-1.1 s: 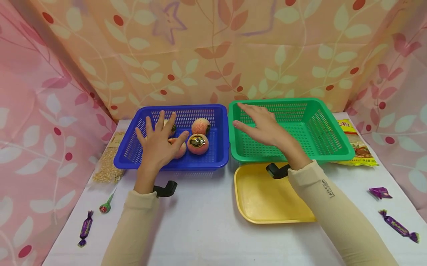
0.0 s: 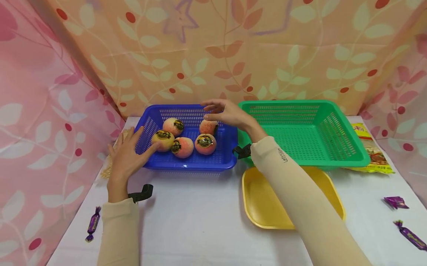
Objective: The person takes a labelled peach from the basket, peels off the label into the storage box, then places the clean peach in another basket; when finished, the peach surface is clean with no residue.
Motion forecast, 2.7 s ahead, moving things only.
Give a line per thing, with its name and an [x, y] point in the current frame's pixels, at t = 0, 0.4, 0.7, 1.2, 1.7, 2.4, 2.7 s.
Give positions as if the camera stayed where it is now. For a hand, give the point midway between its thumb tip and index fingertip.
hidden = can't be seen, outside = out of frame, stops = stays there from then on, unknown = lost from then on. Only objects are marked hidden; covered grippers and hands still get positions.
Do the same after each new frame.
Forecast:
left hand: [147, 135] [142, 140] [140, 144] stops
right hand: [201, 111] [194, 115] [189, 118] [180, 126] [176, 141] [177, 147] [175, 139]

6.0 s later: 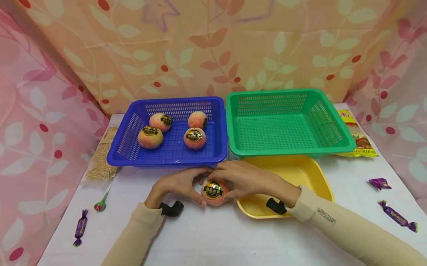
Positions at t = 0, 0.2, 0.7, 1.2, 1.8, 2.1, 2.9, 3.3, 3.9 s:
pink peach: [215, 192] [216, 192] [218, 193] [215, 190] [214, 189] [214, 190] [213, 197] [233, 158] [281, 108]
black and gold label: [213, 191] [215, 190] [219, 194] [239, 179] [254, 185] stops
left hand: [211, 192] [214, 195] [217, 196] [215, 192] [212, 192] [212, 192] [211, 198] [232, 161] [279, 108]
right hand: [214, 192] [215, 193] [217, 186] [240, 174] [254, 181] [255, 183] [290, 155] [327, 129] [331, 131]

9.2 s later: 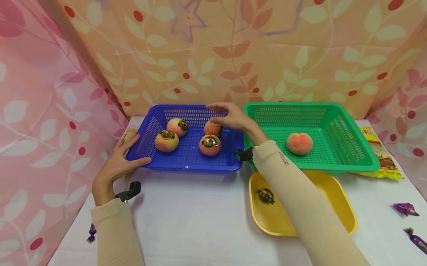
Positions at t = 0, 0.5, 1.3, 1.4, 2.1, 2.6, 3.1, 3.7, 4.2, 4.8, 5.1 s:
pink peach: [213, 129] [213, 129] [207, 129] [206, 129] [206, 129] [207, 115] [227, 117] [231, 167] [227, 198] stops
black and gold label: [221, 132] hidden hidden hidden hidden [208, 121] [229, 124] [234, 176] [229, 206] [230, 204] [230, 202]
right hand: [207, 114] [205, 118] [205, 127] [206, 127] [202, 126] [206, 110] [226, 113] [228, 162] [221, 195] stops

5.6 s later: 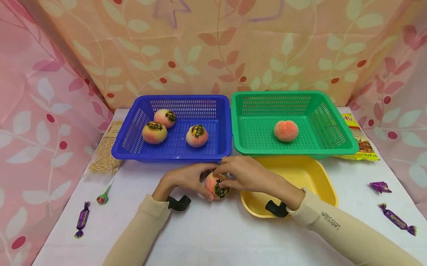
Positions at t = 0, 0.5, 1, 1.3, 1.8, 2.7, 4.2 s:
pink peach: [217, 185] [219, 192] [219, 192] [218, 191] [218, 191] [218, 190] [242, 145]
black and gold label: [221, 189] [224, 193] [225, 194] [229, 187] [261, 176] [261, 198] [263, 203]
left hand: [218, 188] [220, 194] [219, 195] [220, 192] [220, 191] [220, 191] [243, 144]
right hand: [216, 184] [217, 189] [220, 191] [229, 184] [261, 171] [261, 200] [335, 130]

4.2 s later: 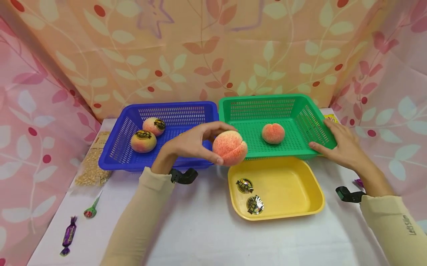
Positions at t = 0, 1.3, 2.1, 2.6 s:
pink peach: [230, 148] [260, 108] [262, 120] [255, 126]
left hand: [230, 147] [262, 107] [260, 113] [257, 105]

